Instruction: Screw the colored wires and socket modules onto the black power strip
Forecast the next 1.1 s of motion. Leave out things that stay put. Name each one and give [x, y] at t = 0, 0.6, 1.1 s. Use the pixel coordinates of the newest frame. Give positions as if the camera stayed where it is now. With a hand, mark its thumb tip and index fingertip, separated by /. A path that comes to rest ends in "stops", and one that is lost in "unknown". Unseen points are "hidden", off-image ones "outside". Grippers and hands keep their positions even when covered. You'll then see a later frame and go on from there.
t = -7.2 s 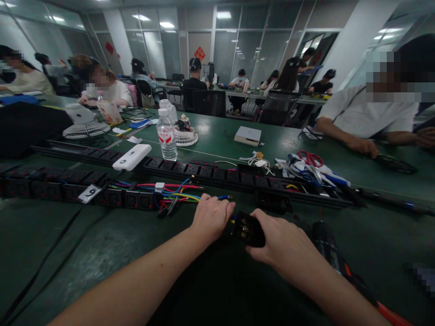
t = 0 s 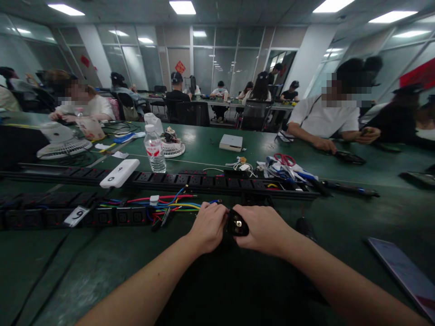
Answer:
black socket module with brass terminals: [239, 224] [243, 230] [252, 236]
black and orange cordless drill: [308, 234] [308, 234] [308, 257]
left hand: [225, 215]/[228, 219] [228, 221]/[230, 223] [237, 241]/[241, 215]
right hand: [232, 231]/[237, 221] [241, 239]/[243, 224] [296, 264]/[293, 222]

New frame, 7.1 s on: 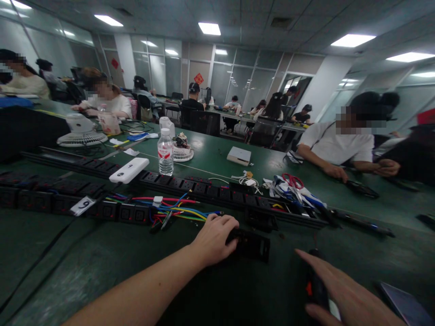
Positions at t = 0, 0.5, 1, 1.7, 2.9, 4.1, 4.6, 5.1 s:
black socket module with brass terminals: [250, 244] [243, 242] [243, 241] [247, 242] [250, 243] [247, 244] [256, 242] [260, 258]
black and orange cordless drill: [319, 288] [358, 294] stops
left hand: [236, 239]/[239, 229] [238, 240]/[239, 240] [238, 240]/[240, 236] [245, 251]/[240, 247] [229, 226]/[224, 232] [232, 236]/[224, 236] [230, 234]/[221, 234] [233, 247]/[237, 227]
right hand: [312, 300]/[299, 256] [255, 258]/[245, 232] [252, 248]/[243, 233] [250, 250]/[244, 234] [263, 260]/[258, 239] [246, 259]/[246, 234] [253, 258]/[257, 233] [263, 268]/[263, 251]

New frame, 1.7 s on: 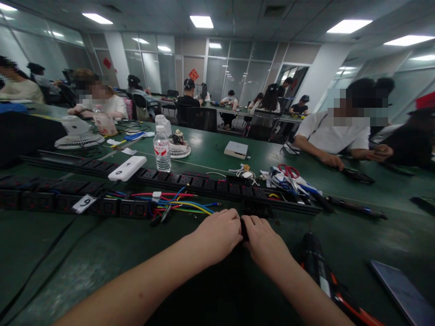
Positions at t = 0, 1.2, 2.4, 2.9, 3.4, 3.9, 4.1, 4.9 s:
black socket module with brass terminals: [244, 230] [247, 230] [243, 232] [252, 229] [257, 245] [257, 246] [256, 245] [242, 240]
left hand: [241, 237]/[237, 235] [226, 216]/[222, 222] [229, 225]/[222, 226] [228, 224]/[219, 224] [231, 235]/[235, 217] [235, 254]/[234, 254] [224, 255]/[228, 252] [223, 229]/[219, 224]
right hand: [247, 238]/[241, 223] [259, 245]/[254, 226] [243, 245]/[243, 223] [250, 244]/[253, 221] [260, 254]/[260, 238] [261, 254]/[260, 239] [260, 255]/[260, 238] [242, 247]/[247, 234]

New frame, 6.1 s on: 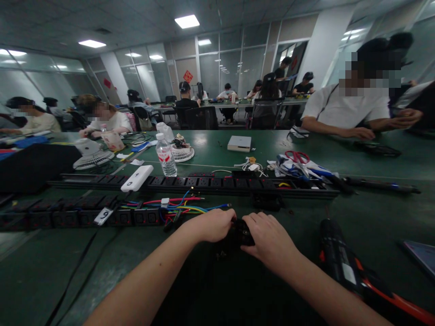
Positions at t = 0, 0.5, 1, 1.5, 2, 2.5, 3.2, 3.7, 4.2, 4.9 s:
black socket module with brass terminals: [242, 233] [232, 223] [232, 221] [233, 217] [236, 215] [236, 214] [236, 216] [238, 221] [246, 226] [246, 226]
bundle of colored wires: [190, 209] [179, 205] [178, 203] [181, 203] [179, 206] [182, 205] [182, 205] [176, 204] [181, 206] [181, 206]
left hand: [231, 223]/[235, 223] [222, 215]/[225, 216] [219, 212]/[221, 216] [221, 210]/[226, 211] [223, 208]/[227, 208] [222, 208]/[226, 205] [222, 211]/[229, 200] [216, 209]/[216, 206] [219, 242]/[211, 234] [236, 240]/[242, 243]
right hand: [245, 241]/[245, 226] [230, 230]/[234, 217] [235, 229]/[236, 217] [235, 222]/[235, 211] [240, 219]/[240, 207] [238, 218]/[240, 205] [240, 219]/[240, 204] [242, 224]/[240, 207] [249, 225]/[249, 202] [335, 298]/[314, 244]

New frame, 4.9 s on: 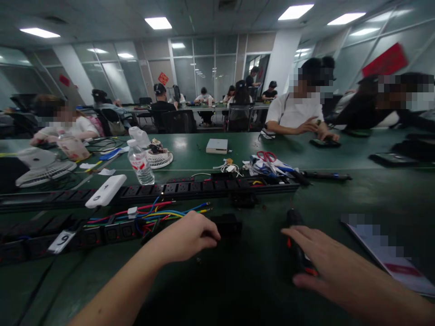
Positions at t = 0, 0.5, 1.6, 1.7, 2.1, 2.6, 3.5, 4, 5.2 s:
black and orange cordless drill: [299, 243] [306, 251] hidden hidden [284, 232] [281, 238] [275, 246] hidden [280, 224]
small metal screw: hidden [217, 226] [203, 204] [202, 202] [209, 204] [205, 204] [204, 207] [207, 204] [213, 182]
left hand: [214, 243]/[220, 244] [215, 226]/[222, 226] [198, 198]/[204, 199] [198, 198]/[202, 200] [206, 205]/[206, 208] [201, 204]/[202, 203] [204, 205]/[204, 208] [206, 205]/[209, 203] [204, 221]/[209, 219]
right hand: [298, 277]/[281, 233] [330, 273]/[316, 244] unknown

